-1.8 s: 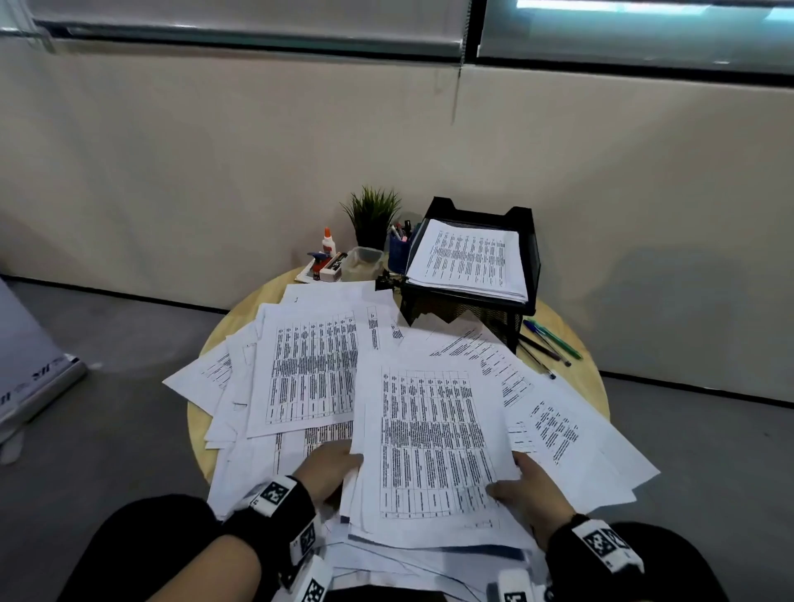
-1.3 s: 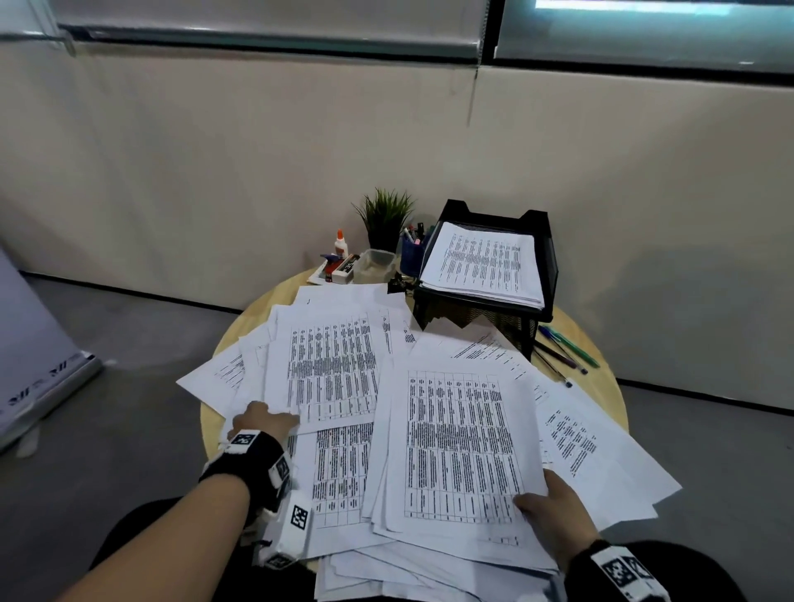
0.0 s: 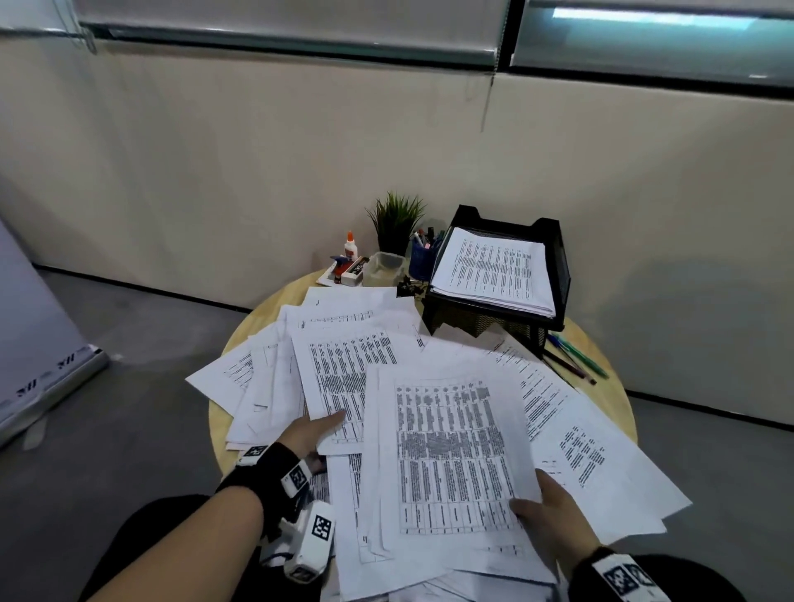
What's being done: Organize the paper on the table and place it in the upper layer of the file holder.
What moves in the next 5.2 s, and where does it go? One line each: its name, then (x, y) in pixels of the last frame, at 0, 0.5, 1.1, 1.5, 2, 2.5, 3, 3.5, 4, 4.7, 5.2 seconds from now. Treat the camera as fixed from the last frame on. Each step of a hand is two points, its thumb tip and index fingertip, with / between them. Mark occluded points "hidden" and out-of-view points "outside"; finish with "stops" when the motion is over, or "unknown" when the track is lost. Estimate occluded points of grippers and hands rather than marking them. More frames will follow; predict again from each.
stack of printed papers: (452, 462) (396, 442) (396, 386) (445, 328) (462, 341) (466, 342) (473, 345) (481, 341) (475, 343) (477, 347) (466, 364)
few printed table sheets: (347, 372) (348, 329) (336, 256) hidden hidden hidden hidden hidden hidden hidden hidden
left hand: (350, 414)/(339, 423) (325, 433)/(319, 423) (322, 381)/(324, 365) (383, 350)/(376, 326) (413, 342)/(399, 321) (417, 331)/(404, 316) (436, 321)/(417, 302) (461, 221)/(456, 184) (431, 236)/(437, 228) (431, 343)/(422, 326) (425, 355)/(418, 338)
right hand: (514, 506)/(508, 484) (501, 465)/(516, 459) (482, 401)/(484, 393) (500, 344)/(501, 328) (486, 352)/(498, 338) (482, 360)/(493, 344) (503, 352)/(511, 333) (503, 355)/(512, 334) (513, 350)/(518, 330) (531, 335)/(529, 322) (532, 335)/(552, 300)

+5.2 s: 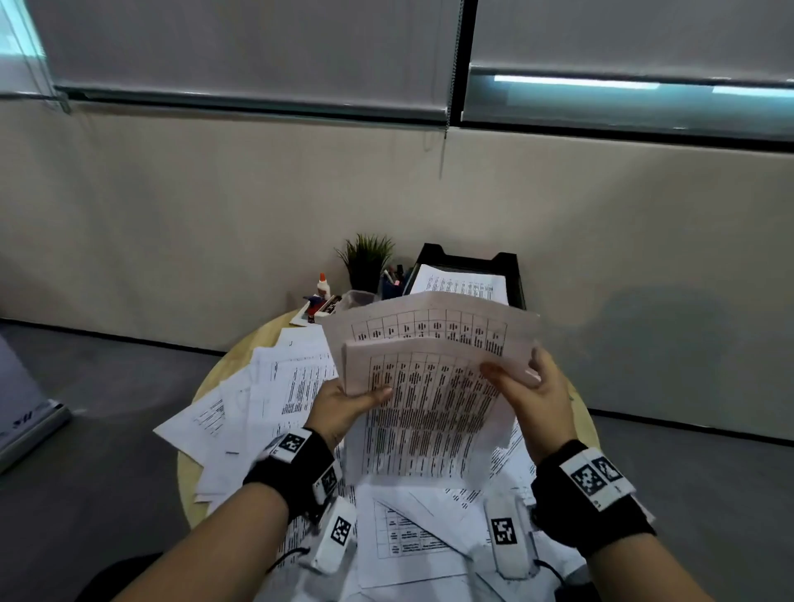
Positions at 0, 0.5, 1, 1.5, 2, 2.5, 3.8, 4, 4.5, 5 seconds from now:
stack of printed papers: (428, 397) (430, 404) (422, 397) (428, 388) (430, 408) (507, 422) (533, 487) (517, 491) (467, 507) (419, 498)
printed table sheet: hidden hidden hidden hidden hidden (406, 426) (439, 445) (428, 454) (391, 463) hidden
left hand: (390, 391)/(384, 375) (399, 383)/(392, 383) (378, 354)/(356, 354) (403, 357)/(386, 342) (399, 418)/(378, 408) (363, 433)/(366, 436) (379, 492)/(372, 484) (398, 470)/(376, 469) (402, 502)/(397, 496) (376, 511)/(367, 485)
right hand: (485, 367)/(500, 334) (524, 325)/(515, 311) (484, 403)/(500, 368) (471, 388)/(476, 360) (454, 434)/(456, 420) (528, 449)/(535, 452) (560, 510)/(567, 515) (552, 518)/(562, 521) (502, 527)/(519, 524) (514, 492)/(519, 502)

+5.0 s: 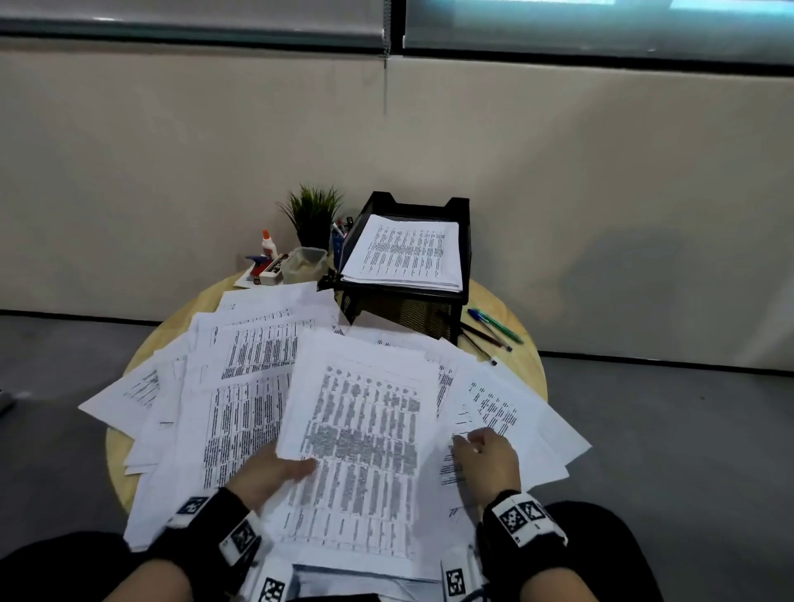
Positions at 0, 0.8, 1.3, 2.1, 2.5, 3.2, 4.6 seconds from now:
stack of printed papers: (362, 449) (289, 437) (283, 442) (283, 444) (283, 443) (300, 452) (442, 419)
few printed table sheets: (447, 391) (403, 395) (394, 394) (393, 391) (422, 395) (429, 416) hidden
printed table sheet: (242, 428) (242, 428) (242, 428) (242, 428) (242, 428) (242, 428) (258, 452)
left hand: (315, 465)/(309, 442) (248, 466)/(243, 450) (241, 470)/(236, 456) (244, 473)/(241, 460) (240, 475)/(237, 465) (267, 471)/(265, 452) (231, 488)/(178, 481)
right hand: (456, 435)/(462, 443) (409, 448)/(430, 435) (389, 448)/(427, 436) (407, 420)/(424, 422) (462, 424)/(461, 422) (483, 469)/(474, 454) (468, 467)/(467, 456)

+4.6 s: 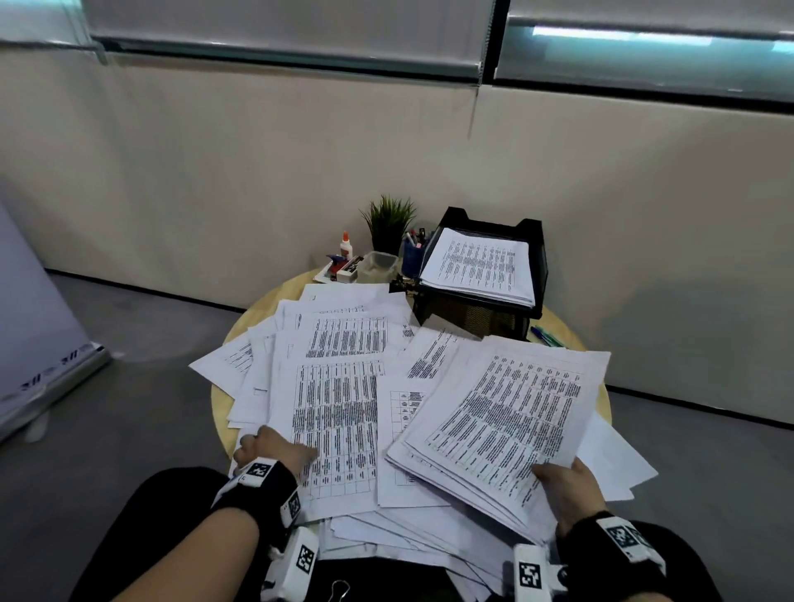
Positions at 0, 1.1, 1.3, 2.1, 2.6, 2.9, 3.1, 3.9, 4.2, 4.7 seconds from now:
stack of printed papers: (509, 422) (505, 433) (505, 432) (476, 433) (476, 445) (466, 457) (463, 483) (453, 452) (476, 447) (476, 440)
printed table sheet: (333, 428) (342, 423) (345, 405) (352, 371) (368, 255) (419, 253) (431, 320) hidden hidden hidden
printed table sheet: hidden hidden hidden hidden (334, 400) (334, 400) (334, 400) (334, 400) (337, 400) (334, 379)
left hand: (315, 453)/(269, 440) (296, 430)/(293, 424) (301, 400)/(297, 397) (303, 362)/(294, 351) (305, 264)/(308, 247) (348, 274)/(349, 252) (367, 339)/(367, 316) (368, 430)/(350, 434) (311, 435)/(289, 436) (284, 397)/(279, 388)
right hand: (532, 471)/(531, 460) (535, 484)/(533, 469) (533, 480)/(535, 471) (513, 477)/(517, 452) (509, 488)/(510, 469) (509, 495)/(512, 483) (501, 496)/(514, 487) (514, 493)/(507, 472) (535, 487)/(532, 474) (535, 484)/(533, 473)

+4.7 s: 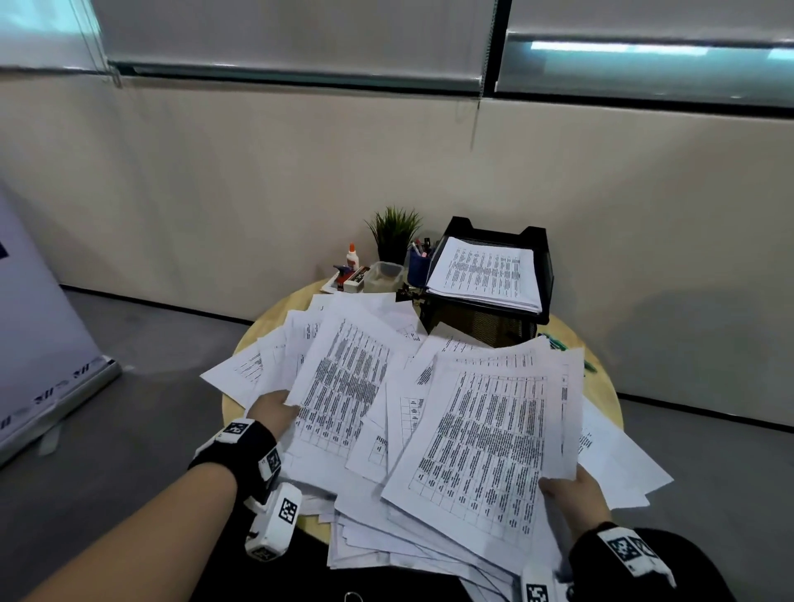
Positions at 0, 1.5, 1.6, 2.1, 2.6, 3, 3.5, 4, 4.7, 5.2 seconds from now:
stack of printed papers: (486, 447) (458, 445) (447, 451) (462, 446) (454, 437) (457, 442) (464, 432) (455, 313) (439, 376) (435, 377)
printed table sheet: (345, 385) (330, 350) (330, 350) (378, 341) (463, 436) hidden hidden hidden hidden hidden
left hand: (294, 406)/(289, 397) (269, 381)/(273, 377) (272, 384)/(275, 382) (323, 384)/(327, 385) (433, 498)/(428, 507) (385, 434)/(369, 427) (389, 419)/(378, 438) (398, 329)/(392, 310) (412, 341)/(399, 314) (410, 355)/(393, 330)
right hand: (548, 491)/(546, 480) (498, 486)/(507, 466) (489, 494)/(498, 471) (491, 488)/(500, 469) (494, 465)/(510, 463) (519, 489)/(525, 484) (505, 473)/(509, 463) (494, 368)/(501, 355) (480, 355)/(488, 331) (475, 357)/(483, 332)

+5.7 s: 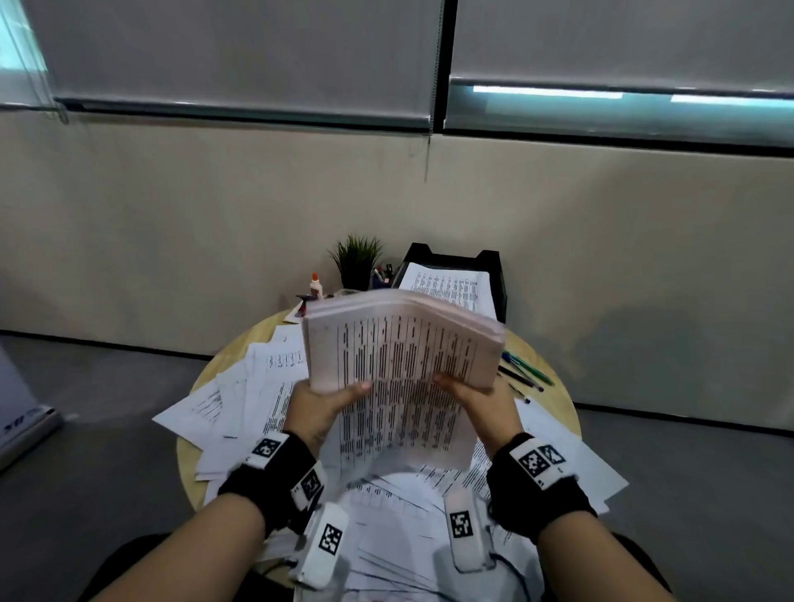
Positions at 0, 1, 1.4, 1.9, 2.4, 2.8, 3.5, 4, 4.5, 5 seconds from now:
stack of printed papers: (399, 387) (309, 427) (300, 433) (306, 437) (295, 452) (334, 449) (290, 429) (283, 437) (314, 461) (372, 441)
printed table sheet: hidden (489, 451) (489, 454) (502, 416) (387, 449) hidden hidden hidden hidden hidden
few printed table sheets: hidden (413, 400) (413, 400) (413, 400) (413, 400) (435, 406) (430, 416) (507, 403) (402, 435) hidden
left hand: (371, 388)/(356, 372) (281, 454)/(276, 433) (271, 458)/(264, 437) (269, 455)/(264, 448) (287, 442)/(286, 432) (291, 462)/(288, 448) (257, 450)/(245, 442) (252, 455)/(238, 447) (294, 459)/(295, 445) (333, 480)/(326, 446)
right hand: (435, 379)/(441, 362) (485, 507)/(539, 498) (532, 500)/(563, 480) (558, 451)/(556, 447) (453, 468)/(451, 468) (421, 440)/(433, 454) (475, 469)/(476, 472) (557, 451)/(550, 451) (468, 496)/(476, 495) (438, 483)/(427, 459)

